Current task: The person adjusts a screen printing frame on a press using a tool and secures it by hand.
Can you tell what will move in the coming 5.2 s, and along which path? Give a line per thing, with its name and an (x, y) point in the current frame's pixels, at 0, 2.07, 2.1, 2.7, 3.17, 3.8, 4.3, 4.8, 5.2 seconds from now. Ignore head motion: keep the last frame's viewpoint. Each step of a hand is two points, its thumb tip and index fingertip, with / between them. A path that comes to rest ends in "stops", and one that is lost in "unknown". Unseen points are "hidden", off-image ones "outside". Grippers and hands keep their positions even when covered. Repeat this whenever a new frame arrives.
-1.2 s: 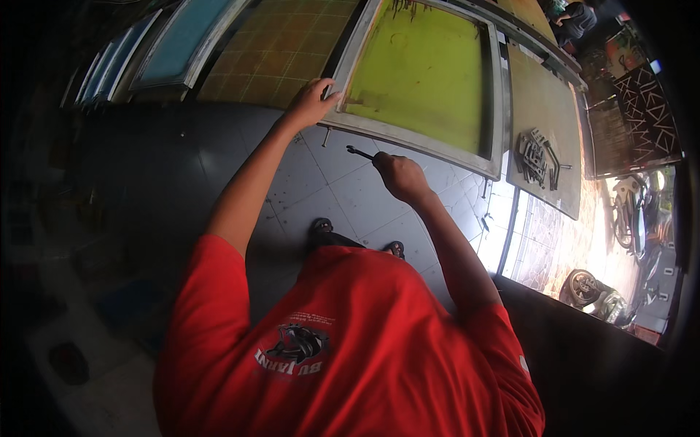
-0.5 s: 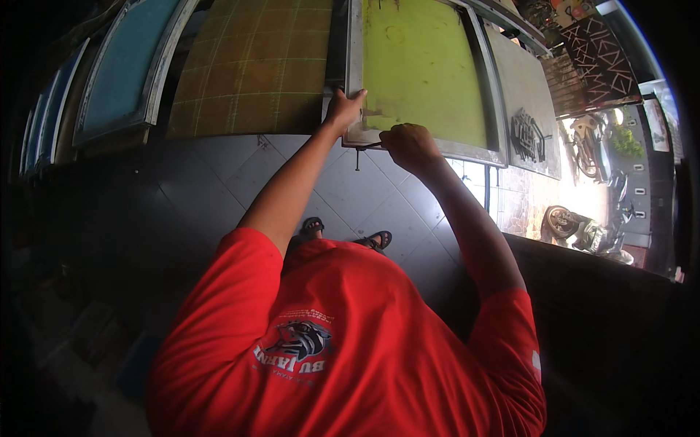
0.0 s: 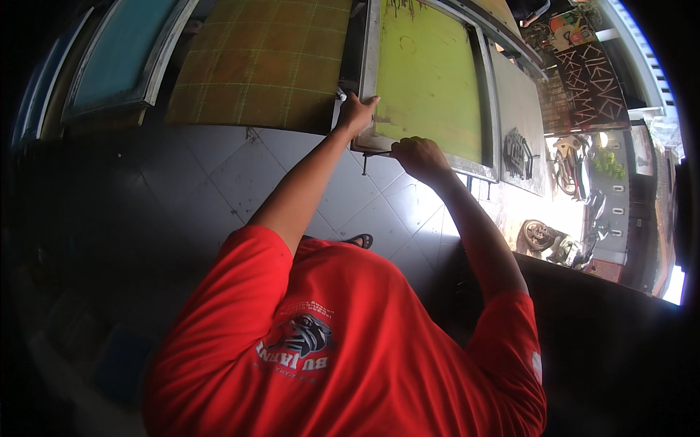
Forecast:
small open-end wrench: (383, 154) hidden hidden hidden hidden hidden (459, 194) (525, 165) (525, 165)
left hand: (379, 99)/(355, 96) (394, 134)/(373, 149) (393, 135)/(373, 149) (329, 148)/(320, 165) (278, 183)/(275, 200) (269, 207)/(263, 220) (445, 176)/(438, 171) (330, 248)/(325, 248) (306, 308)/(301, 308)
right hand: (397, 154)/(399, 155) (474, 145)/(489, 138) (474, 145)/(489, 138) (482, 146)/(493, 139) (347, 165)/(338, 172) (344, 158)/(343, 174) (457, 209)/(448, 211) (522, 158)/(522, 161) (521, 153)/(521, 152)

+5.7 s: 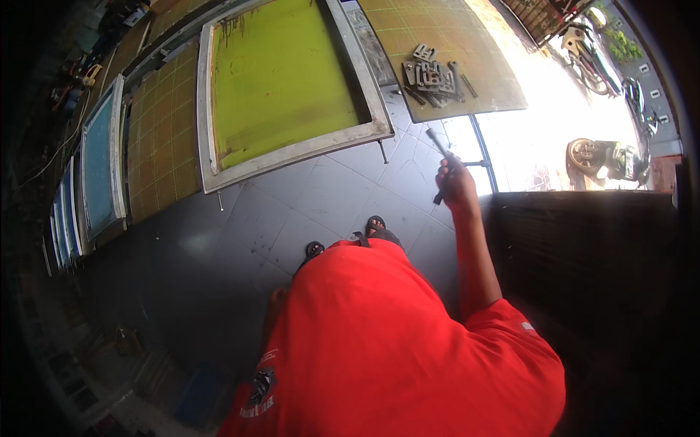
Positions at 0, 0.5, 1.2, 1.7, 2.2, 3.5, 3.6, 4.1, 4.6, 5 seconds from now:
Y-shaped socket wrench: (452, 164) (400, 196) (397, 195) (394, 190) (388, 201) (394, 195) (394, 196) stops
left hand: (285, 287)/(286, 287) (231, 277)/(234, 278) (249, 297)/(251, 298) (263, 282)/(264, 280) (375, 198)/(376, 206) (393, 210)/(389, 215) (392, 207)/(388, 215) (376, 196)/(385, 205) (379, 209)/(375, 207) (395, 211)/(398, 207)
right hand: (454, 154)/(445, 153) (405, 185)/(401, 182) (403, 181)/(399, 180) (402, 178)/(393, 169) (393, 199)/(392, 174) (385, 174)/(382, 180) (393, 173)/(382, 179) (387, 178)/(388, 182) stops

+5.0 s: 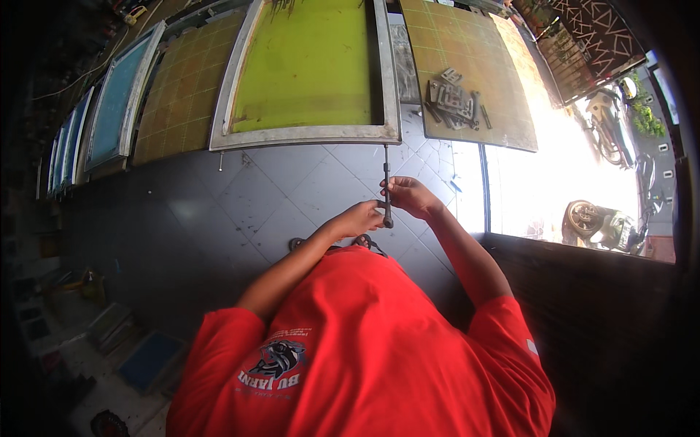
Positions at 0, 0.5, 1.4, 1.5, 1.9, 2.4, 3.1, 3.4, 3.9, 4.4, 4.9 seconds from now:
left hand: (386, 216)/(390, 213) (361, 211)/(361, 204) (377, 224)/(371, 216) (380, 225)/(376, 216) (383, 207)/(380, 211) (374, 201)/(374, 204) (373, 217)/(371, 212) (376, 213)/(380, 212) (386, 218)/(374, 219) (370, 211)/(381, 209) (371, 191)/(395, 207)

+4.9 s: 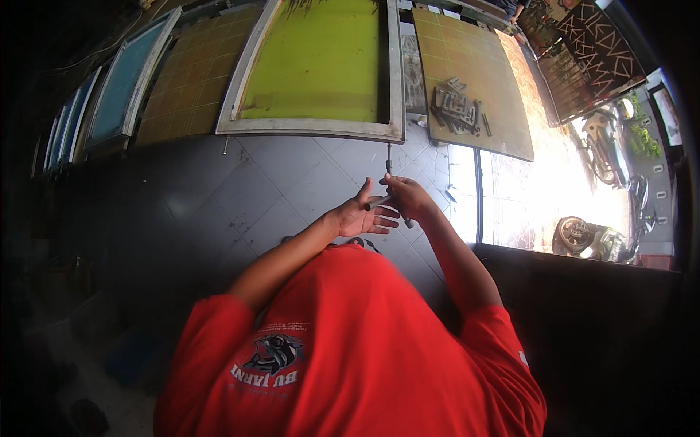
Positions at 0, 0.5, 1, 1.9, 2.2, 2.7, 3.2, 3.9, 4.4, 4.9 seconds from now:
Y-shaped socket wrench: (392, 197) (390, 196) (385, 195) (379, 202) (383, 202) (353, 223) (266, 231) (243, 261) (242, 262) (245, 257)
left hand: (377, 185)/(398, 204) (391, 221)/(383, 209) (357, 185)/(366, 193) (375, 190)/(384, 216) (389, 215)/(389, 214) (365, 226)/(348, 234) (274, 226)/(269, 241) (245, 255)/(246, 264) (245, 255)/(244, 263) (252, 254)/(251, 265)
right hand: (388, 174)/(380, 184) (390, 179)/(389, 187) (389, 174)/(385, 183) (387, 164)/(380, 161) (389, 157)/(382, 160) (383, 156)/(386, 164) (387, 158)/(382, 161) (389, 159)/(384, 160) (391, 160)/(387, 163) (390, 165)/(384, 165)

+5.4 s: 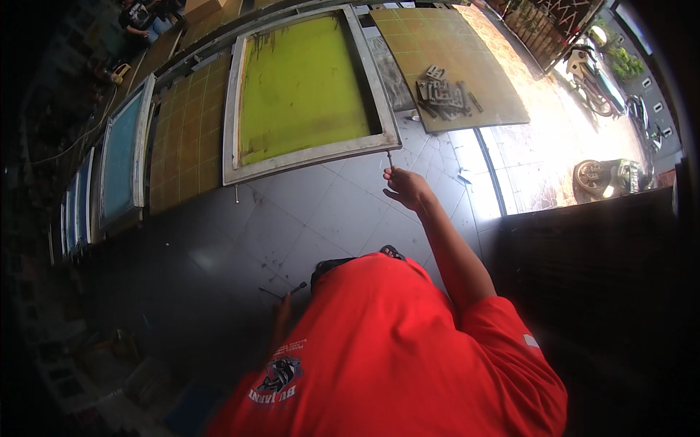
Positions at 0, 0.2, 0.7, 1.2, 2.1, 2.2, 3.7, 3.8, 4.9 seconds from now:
Y-shaped socket wrench: (284, 297) (283, 297) (280, 296) (282, 296) (284, 299) (286, 300) (367, 218) (359, 223) (252, 240)
long metal bolt: (390, 160) (390, 159) (388, 161) (390, 158) (447, 118) (451, 109) hidden hidden hidden
left hand: (288, 293)/(288, 306) (286, 292)/(286, 306) (286, 292)/(285, 304) (285, 290)/(284, 301) (289, 292)/(287, 297) (289, 294)/(287, 297) (369, 225)/(360, 227) (362, 229)/(353, 232) (255, 241)/(251, 249)
right hand: (391, 167)/(390, 172) (394, 167)/(388, 171) (392, 161)/(386, 165) (389, 162)/(390, 164) (446, 117)/(445, 120) (449, 108)/(451, 111) (380, 202)/(374, 211) (373, 197)/(366, 206) (256, 204)/(260, 211)

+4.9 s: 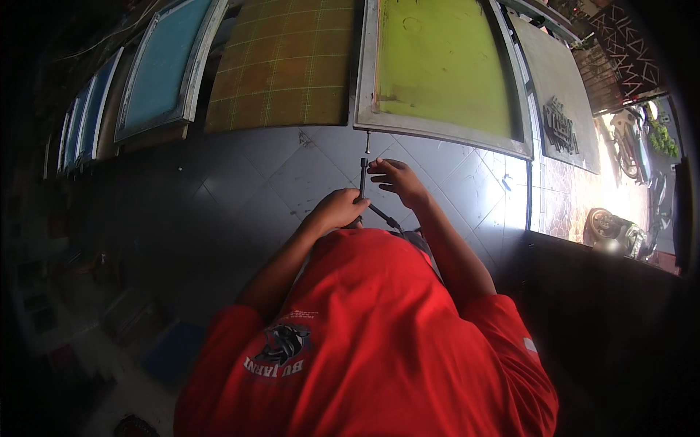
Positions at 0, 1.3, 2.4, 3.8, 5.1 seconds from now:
Y-shaped socket wrench: (362, 199) (363, 188) (368, 184) (359, 183) (360, 178)
left hand: (367, 202)/(355, 209) (371, 188)/(358, 198) (360, 200)/(355, 205) (323, 166)/(353, 188) (337, 184)/(339, 194)
right hand: (379, 160)/(371, 167) (394, 189)/(380, 194) (362, 163)/(361, 169) (361, 162)/(359, 168) (354, 156)/(357, 167)

